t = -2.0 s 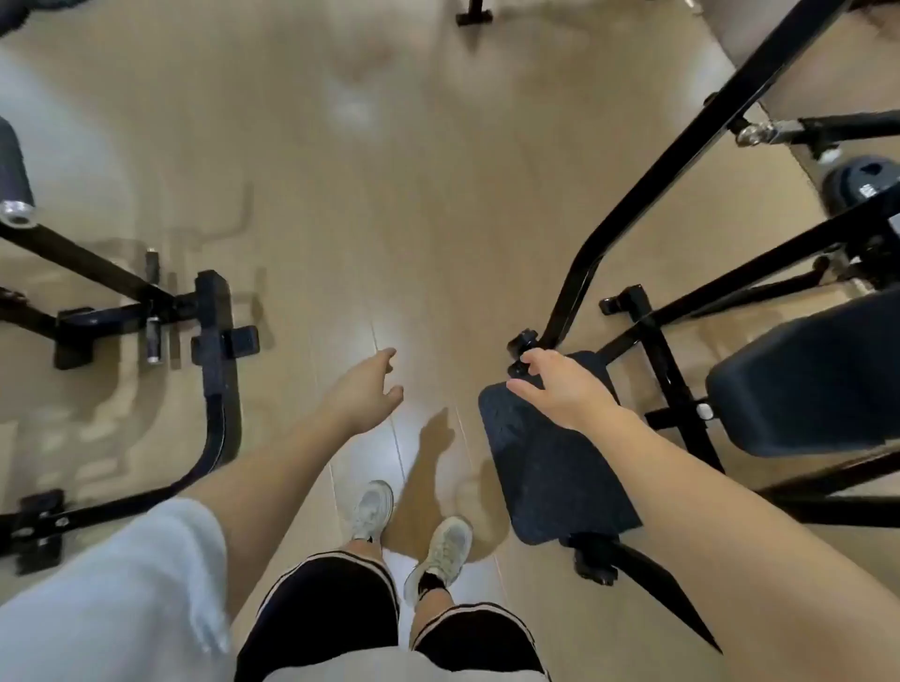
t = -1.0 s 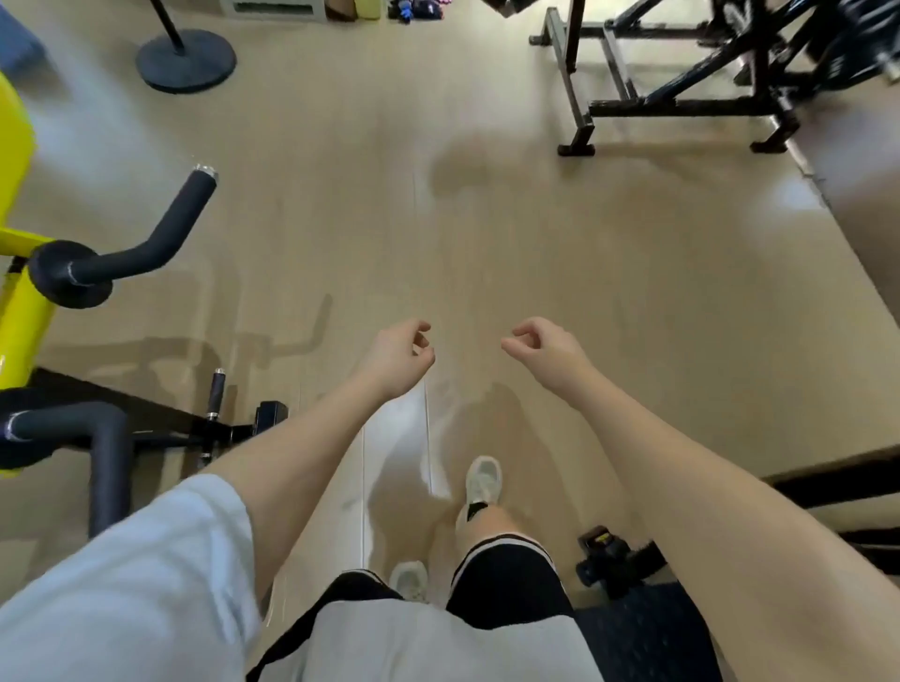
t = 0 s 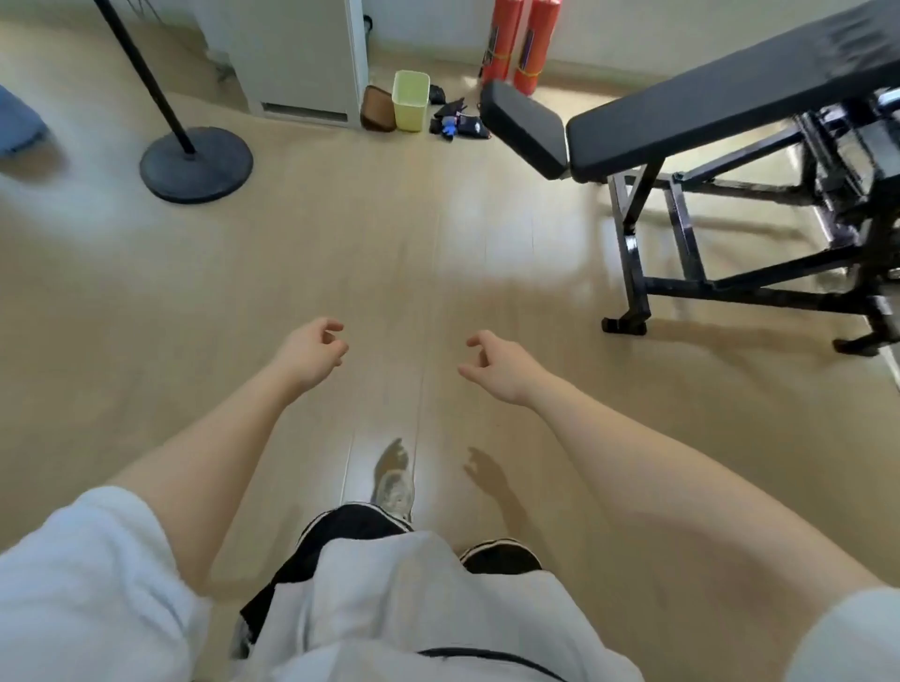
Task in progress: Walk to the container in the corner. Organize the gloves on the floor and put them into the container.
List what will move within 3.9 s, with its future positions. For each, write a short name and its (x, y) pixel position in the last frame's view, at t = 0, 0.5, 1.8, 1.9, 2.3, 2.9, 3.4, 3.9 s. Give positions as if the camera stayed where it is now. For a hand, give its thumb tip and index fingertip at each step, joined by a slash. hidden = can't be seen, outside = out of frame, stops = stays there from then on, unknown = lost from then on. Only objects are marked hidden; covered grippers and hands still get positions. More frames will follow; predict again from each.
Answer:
left hand: (343, 345)/(343, 330) (454, 154)/(454, 151) outside outside outside (448, 39)/(448, 45) (446, 100)/(446, 101) (440, 93)/(444, 94)
right hand: (458, 363)/(469, 340) (520, 166)/(524, 166) outside outside outside (468, 55)/(467, 62) (456, 108)/(456, 107) (455, 114)/(448, 114)

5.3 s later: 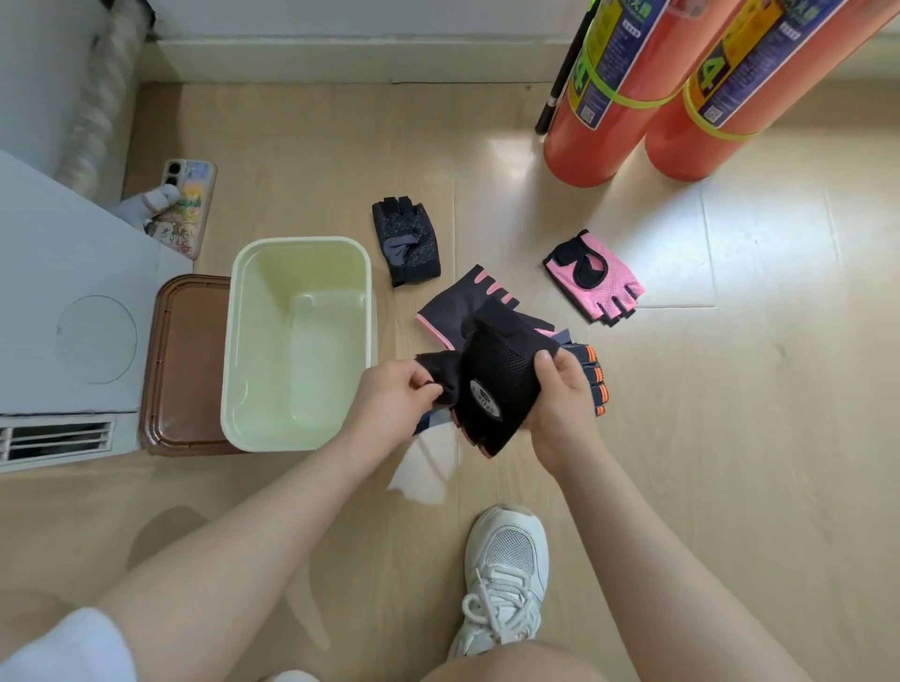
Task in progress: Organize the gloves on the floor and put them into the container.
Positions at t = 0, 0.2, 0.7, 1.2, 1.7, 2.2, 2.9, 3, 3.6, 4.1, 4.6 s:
black glove with orange fingertips: (499, 380) (513, 391) (412, 419) (377, 442) (353, 439) (411, 377) (401, 385) (408, 379) (396, 337) (455, 314) (411, 321)
black glove with pink trim: (463, 305) (463, 305) (463, 305) (463, 305) (463, 305) (463, 305) (463, 305) (463, 305) (450, 302) (468, 354) (460, 351)
blue and black glove: hidden hidden (463, 443) (435, 443) (426, 447) (492, 386) (465, 444) (452, 437) (441, 434) stops
blue and black glove: hidden (441, 383) (465, 395) (431, 387) (425, 387) (450, 397) (449, 391) (445, 390) (403, 397) stops
left hand: (432, 386)/(430, 399) (431, 394)/(428, 380) (391, 387)/(400, 384) (372, 411)/(379, 398) (342, 411)/(350, 396) (395, 357)/(409, 342) (394, 339)/(414, 327) (401, 342)/(423, 333) (381, 306)/(387, 286) (445, 326)/(465, 318) (388, 306)/(399, 292)
right hand: (536, 353)/(524, 349) (548, 359)/(537, 354) (473, 409)/(469, 393) (485, 424)/(479, 389) (448, 415)/(450, 420) (506, 336)/(503, 332) (475, 411)/(460, 412) (463, 396)/(449, 402) (470, 319)/(461, 309) (480, 329)/(474, 323) (514, 360)/(513, 344)

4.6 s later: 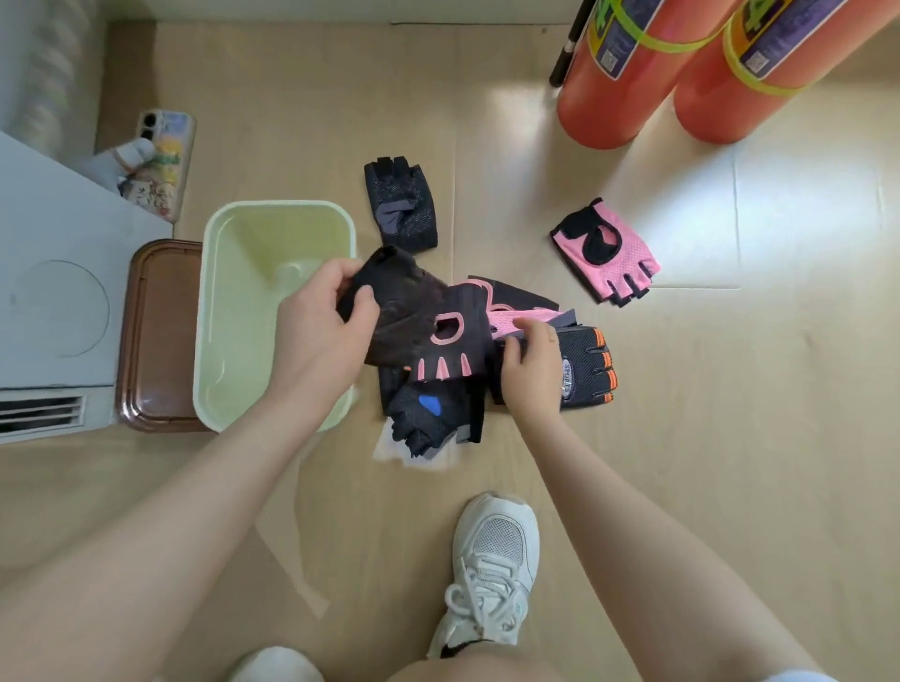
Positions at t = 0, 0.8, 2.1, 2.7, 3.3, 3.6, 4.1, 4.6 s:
black glove with orange fingertips: (394, 300) (464, 320) (305, 238) (256, 334) (275, 349) stops
black glove with orange fingertips: (578, 367) (595, 363) (362, 299) (296, 316) (309, 332) stops
black glove with pink trim: (447, 335) (481, 346) (421, 334) (421, 334) (421, 334) (424, 331) (420, 336) (420, 427)
left hand: (366, 282)/(377, 266) (462, 319)/(472, 298) (272, 298)/(267, 254) (223, 346)/(209, 343) (324, 321)/(322, 278) (359, 297)/(379, 279) (390, 313)/(410, 300) (414, 400)/(430, 372)
right hand: (511, 342)/(511, 325) (600, 362)/(616, 333) (416, 323)/(439, 262) (295, 302)/(305, 278) (479, 312)/(477, 301) (473, 326)/(464, 320) (456, 346)/(463, 331) (454, 418)/(448, 398)

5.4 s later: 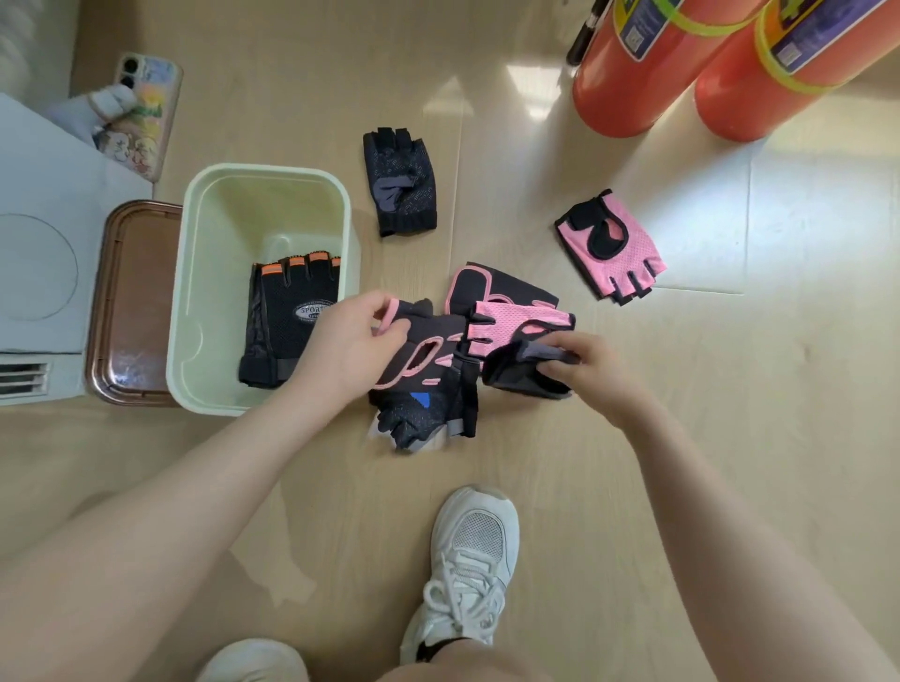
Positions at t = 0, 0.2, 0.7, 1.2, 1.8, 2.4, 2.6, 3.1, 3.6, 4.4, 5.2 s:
black glove with pink trim: (419, 352) (437, 353) (434, 360) (433, 326) (431, 324) (426, 419) (400, 419) (356, 360) (393, 373) (404, 379) (403, 287)
black glove with pink trim: (495, 287) (495, 287) (495, 287) (495, 287) (495, 287) (495, 287) (495, 287) (495, 287) (495, 287) (495, 287) (519, 306)
gray and black glove: (527, 368) (515, 394) (517, 423) (518, 449) stops
pink fingerless glove: (516, 325) (516, 325) (516, 325) (503, 329) (539, 331) (430, 328) (407, 321) (452, 342) (448, 308) (558, 335) (523, 411)
left hand: (402, 317)/(402, 319) (422, 319)/(433, 321) (414, 311)/(432, 312) (405, 288)/(417, 302) (403, 302)/(421, 285) (423, 346)/(445, 334) (391, 363)/(415, 361) (407, 381)/(428, 362) (382, 340)/(383, 317) (395, 325)/(403, 310) (378, 256)/(386, 246)
right hand: (540, 369)/(525, 359) (517, 386)/(517, 380) (517, 396)/(511, 390) (520, 336)/(529, 303) (551, 333)/(555, 336) (424, 362)/(423, 298) (456, 369)/(422, 339) (434, 384)/(446, 354) (458, 338)/(456, 302) (550, 366)/(560, 334) (482, 314)/(477, 285)

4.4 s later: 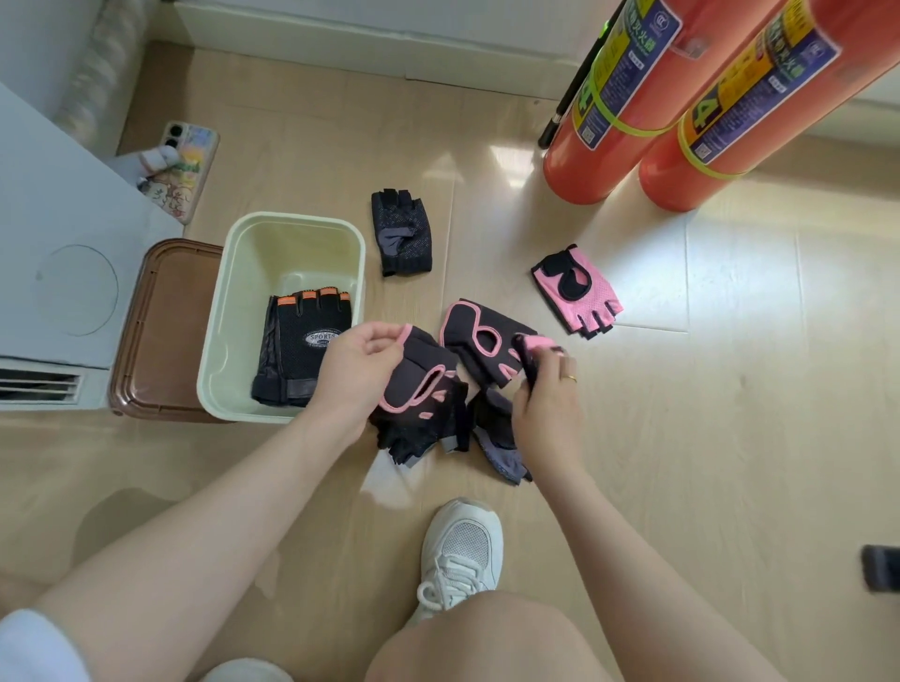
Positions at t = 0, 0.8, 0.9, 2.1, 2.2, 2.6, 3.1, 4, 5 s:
black glove with pink trim: (418, 375) (407, 319) (408, 322) (362, 342) (368, 327) (386, 370) (395, 374) (295, 331) (291, 348)
black glove with pink trim: (484, 339) (502, 335) (488, 334) (374, 346) (379, 331) (460, 295) (409, 321) (327, 377) (286, 392)
pink fingerless glove: (536, 353) (513, 428) stops
left hand: (405, 340)/(411, 330) (390, 287)/(398, 279) (388, 290)/(397, 280) (353, 318)/(376, 301) (373, 332)/(383, 294) (362, 359)/(384, 353) (379, 327)/(376, 325) (269, 365)/(274, 349) (349, 331)/(369, 327)
right hand: (529, 380)/(537, 355) (470, 343)/(466, 319) (479, 331)/(477, 317) (348, 395)/(371, 331) (360, 365)/(376, 325) (476, 302)/(464, 292) (401, 307)/(376, 311) (309, 249)/(290, 236) (442, 386)/(455, 380)

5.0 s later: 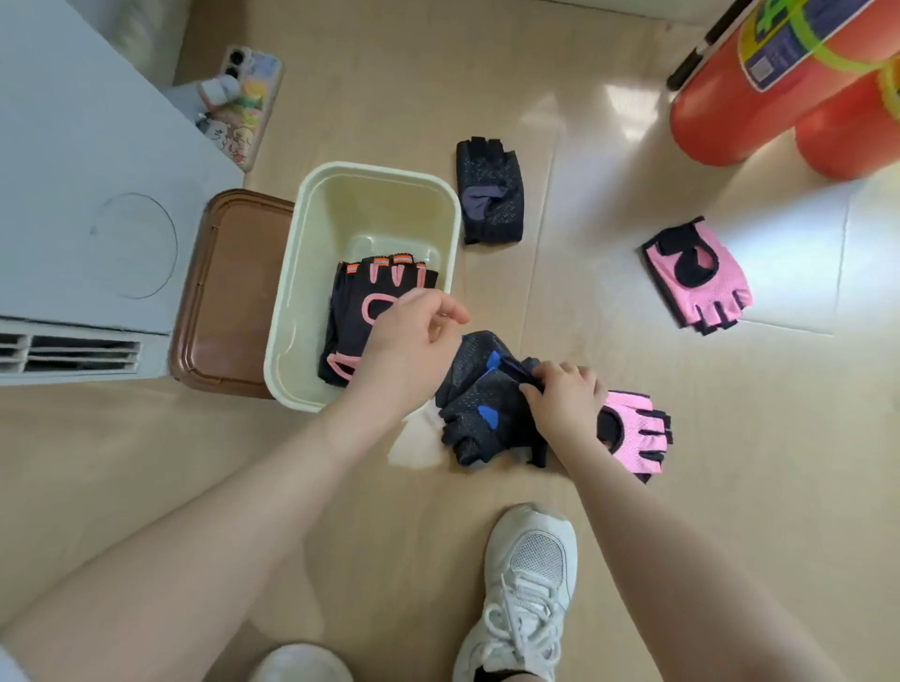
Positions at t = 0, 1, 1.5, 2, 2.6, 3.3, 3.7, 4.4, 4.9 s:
blue and black glove: (487, 423) (479, 455) (455, 415) (494, 352) (591, 372) (496, 447) (495, 379) (484, 317) (523, 438)
blue and black glove: (482, 364) (499, 383) (480, 368) (705, 381) (727, 524) (624, 574) (709, 446) (644, 598) (597, 475)
left hand: (443, 318)/(465, 314) (473, 440)/(467, 418) (457, 398)/(452, 368) (487, 308)/(487, 280) (655, 411)/(667, 348) (572, 361)/(600, 330) (482, 302)/(471, 306) (486, 308)/(526, 276) (493, 333)/(561, 324)
right hand: (526, 379)/(539, 371) (562, 428)/(545, 419) (501, 372)/(497, 360) (693, 369)/(677, 314) (696, 407)/(694, 381) (670, 417)/(627, 358) (765, 372)/(724, 347) (668, 448)/(652, 423) (603, 316)/(639, 314)

